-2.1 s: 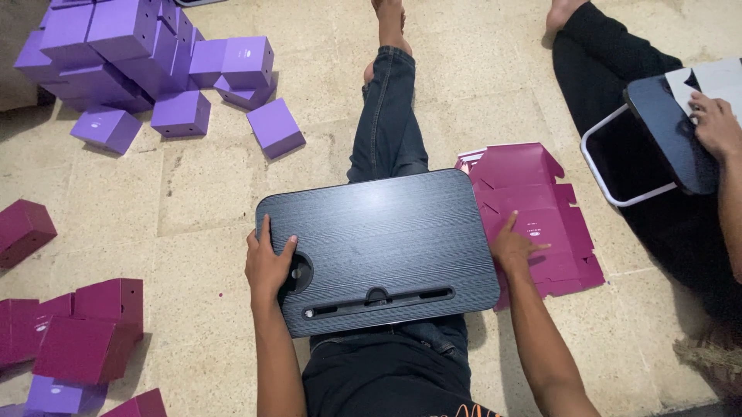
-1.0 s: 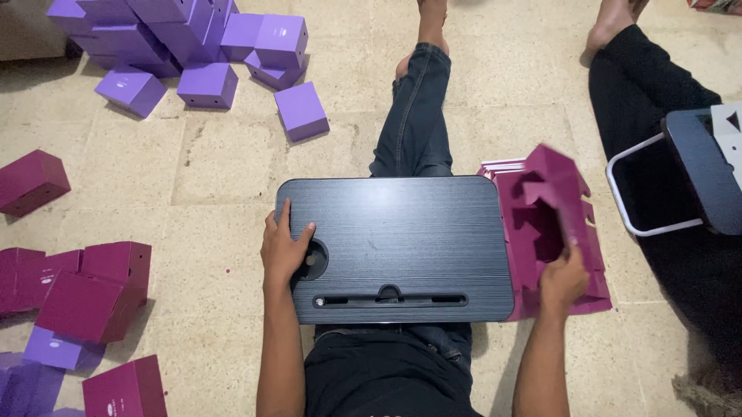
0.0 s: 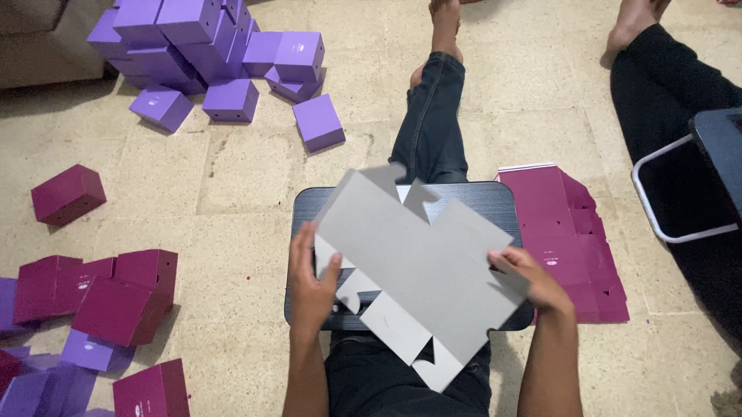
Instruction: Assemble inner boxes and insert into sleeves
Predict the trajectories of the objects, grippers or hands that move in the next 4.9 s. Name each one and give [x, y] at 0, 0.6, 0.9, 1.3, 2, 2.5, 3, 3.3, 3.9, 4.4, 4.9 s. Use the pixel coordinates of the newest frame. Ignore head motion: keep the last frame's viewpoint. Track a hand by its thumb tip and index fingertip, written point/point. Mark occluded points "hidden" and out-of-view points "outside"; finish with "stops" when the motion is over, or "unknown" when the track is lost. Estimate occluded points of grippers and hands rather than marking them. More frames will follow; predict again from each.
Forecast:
flat magenta and grey cardboard box blank: [417, 266] [395, 256] [396, 255] [393, 253] [389, 251] [391, 249] [390, 246] stops
left hand: [337, 253]/[311, 220] [433, 310]/[431, 268] [453, 313]/[434, 267] [482, 330]/[449, 256] [437, 313]/[454, 275] [436, 319]/[456, 282] [425, 295]/[448, 266] [433, 297]/[434, 259] [434, 294]/[429, 257] [435, 303]/[428, 258] [436, 305]/[429, 258]
right hand: [496, 253]/[489, 259] [510, 246]/[500, 218] [492, 248]/[504, 214] [495, 243]/[515, 215] [478, 255]/[497, 214] [481, 255]/[476, 244] [460, 251]/[472, 221] [453, 258]/[457, 235] [437, 295]/[437, 264] [439, 291]/[439, 261] [453, 263]/[449, 243]

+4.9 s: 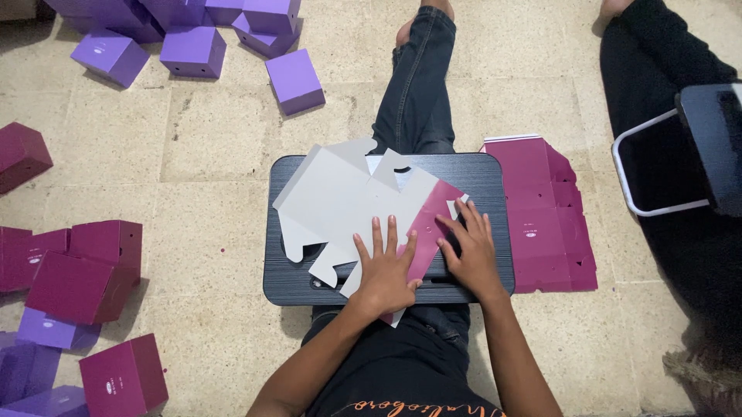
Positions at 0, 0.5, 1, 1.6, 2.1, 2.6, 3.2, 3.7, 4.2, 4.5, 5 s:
right hand: [437, 239]/[434, 218] [451, 220]/[445, 202] [442, 231]/[437, 209] [423, 271]/[421, 237] [429, 255]/[431, 221] [446, 228]/[444, 207] [456, 217]/[448, 203] [440, 231]/[436, 210] [435, 240]/[435, 211] [448, 223]/[441, 205] [433, 231]/[439, 206]

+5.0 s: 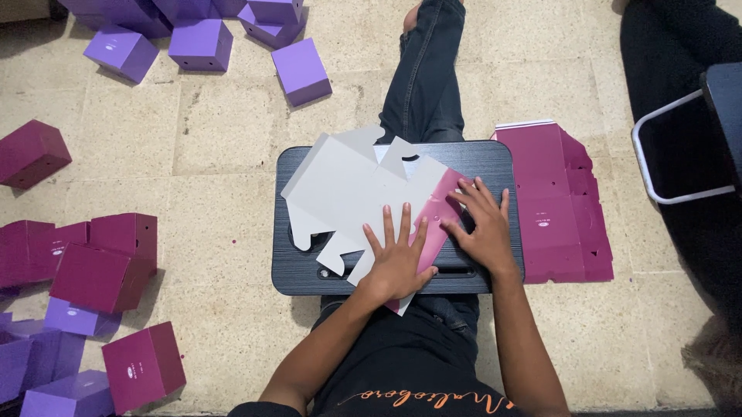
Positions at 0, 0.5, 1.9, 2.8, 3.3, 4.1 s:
flat magenta and grey cardboard box blank: [378, 210] [379, 210] [390, 206] [398, 210] [401, 211] [410, 208]
left hand: [435, 269]/[424, 220] [434, 269]/[424, 220] [389, 228]/[405, 192] [400, 224]/[395, 193] [413, 237]/[406, 198] [436, 236]/[417, 192]
right hand: [441, 220]/[447, 195] [454, 206]/[452, 194] [485, 198]/[482, 183] [446, 213]/[455, 193] [440, 218]/[449, 197] [437, 228]/[442, 204]

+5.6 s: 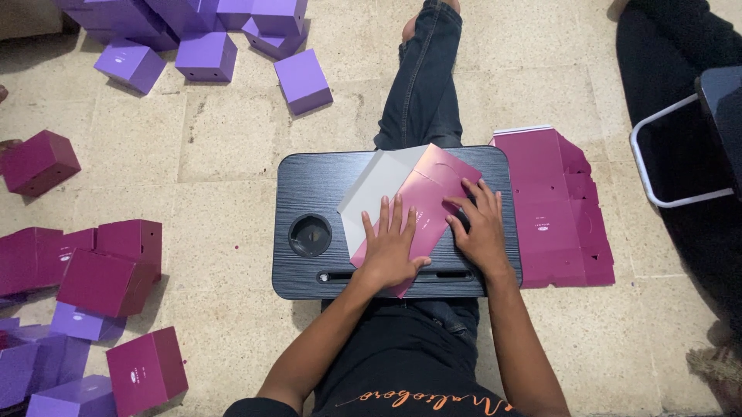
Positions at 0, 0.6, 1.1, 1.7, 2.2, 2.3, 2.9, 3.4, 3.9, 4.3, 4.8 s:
flat magenta and grey cardboard box blank: [408, 213] [407, 213] [407, 215] [400, 221] [396, 227] [399, 222] [408, 206] [430, 190] [414, 211] [403, 216] [401, 220]
left hand: [431, 260]/[413, 209] [429, 264]/[413, 214] [426, 263]/[414, 218] [415, 278]/[411, 229] [411, 285]/[407, 236] [411, 279]/[408, 232] [423, 251]/[404, 180] [386, 213]/[403, 219] [351, 222]/[358, 232] [342, 222]/[356, 224] [377, 203]/[373, 183]
right hand: [446, 217]/[444, 201] [452, 212]/[447, 200] [453, 211]/[449, 199] [456, 210]/[452, 199] [454, 211]/[452, 199] [453, 212]/[451, 200] [444, 219]/[455, 191] [519, 209]/[512, 187] [488, 212]/[534, 177] [459, 236]/[469, 187] [454, 268]/[429, 222]

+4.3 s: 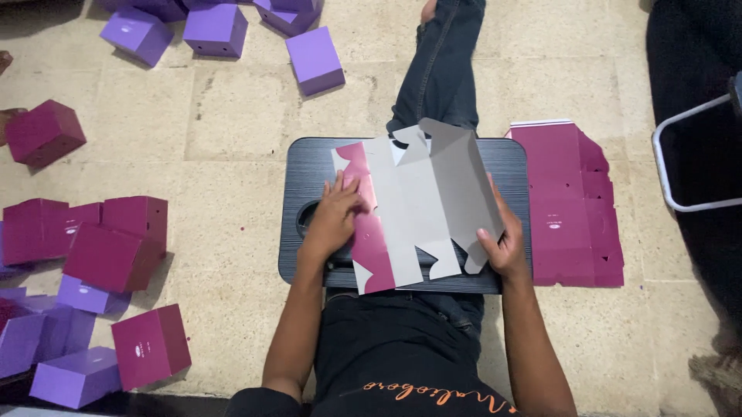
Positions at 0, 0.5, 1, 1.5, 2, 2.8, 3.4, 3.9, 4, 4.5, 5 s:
flat magenta and grey cardboard box blank: [417, 206] [416, 210] [407, 212] [406, 211] [406, 213] [406, 213] [407, 211] [407, 217] [405, 226] stops
left hand: [353, 209]/[368, 212] [392, 192]/[388, 170] [417, 219]/[387, 175] [417, 220]/[388, 175] [417, 221]/[388, 175] [417, 219]/[386, 175] [399, 234]/[392, 173] [376, 248]/[367, 230] [373, 253]/[367, 241] [366, 264]/[366, 245] [366, 266]/[363, 230]
right hand: [476, 231]/[489, 180] [470, 264]/[445, 215] [435, 263]/[433, 232] [438, 239]/[440, 205] [424, 202]/[434, 168] [429, 255]/[443, 220] [424, 233]/[434, 172] [441, 250]/[443, 239] [446, 257]/[447, 248] [460, 264]/[455, 257] [455, 265]/[452, 237]

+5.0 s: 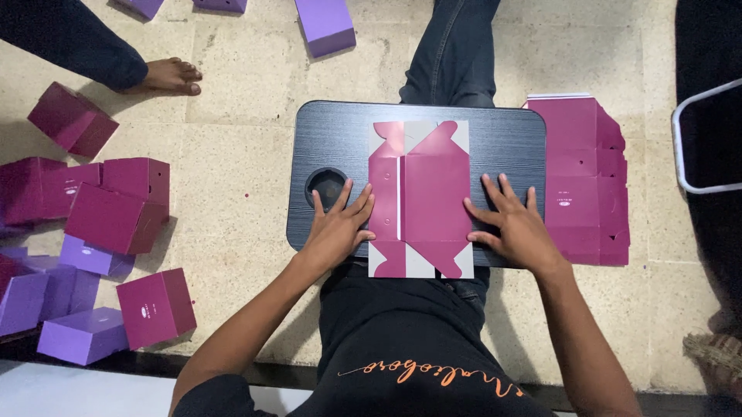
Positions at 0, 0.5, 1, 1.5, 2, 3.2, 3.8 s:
flat magenta and grey cardboard box blank: [420, 198] [420, 200] [420, 199] [420, 199] [419, 197] [419, 189] [420, 182]
left hand: [377, 237]/[375, 200] [377, 243]/[377, 163] [375, 193]/[378, 164] [381, 183]/[381, 167] [379, 185]/[382, 157] [381, 175]/[383, 127] [380, 129]/[385, 120]
right hand: [467, 238]/[465, 210] [463, 245]/[460, 159] [461, 209]/[457, 180] [460, 202]/[457, 171] [455, 206]/[454, 158] [455, 192]/[447, 144] [468, 139]/[452, 123]

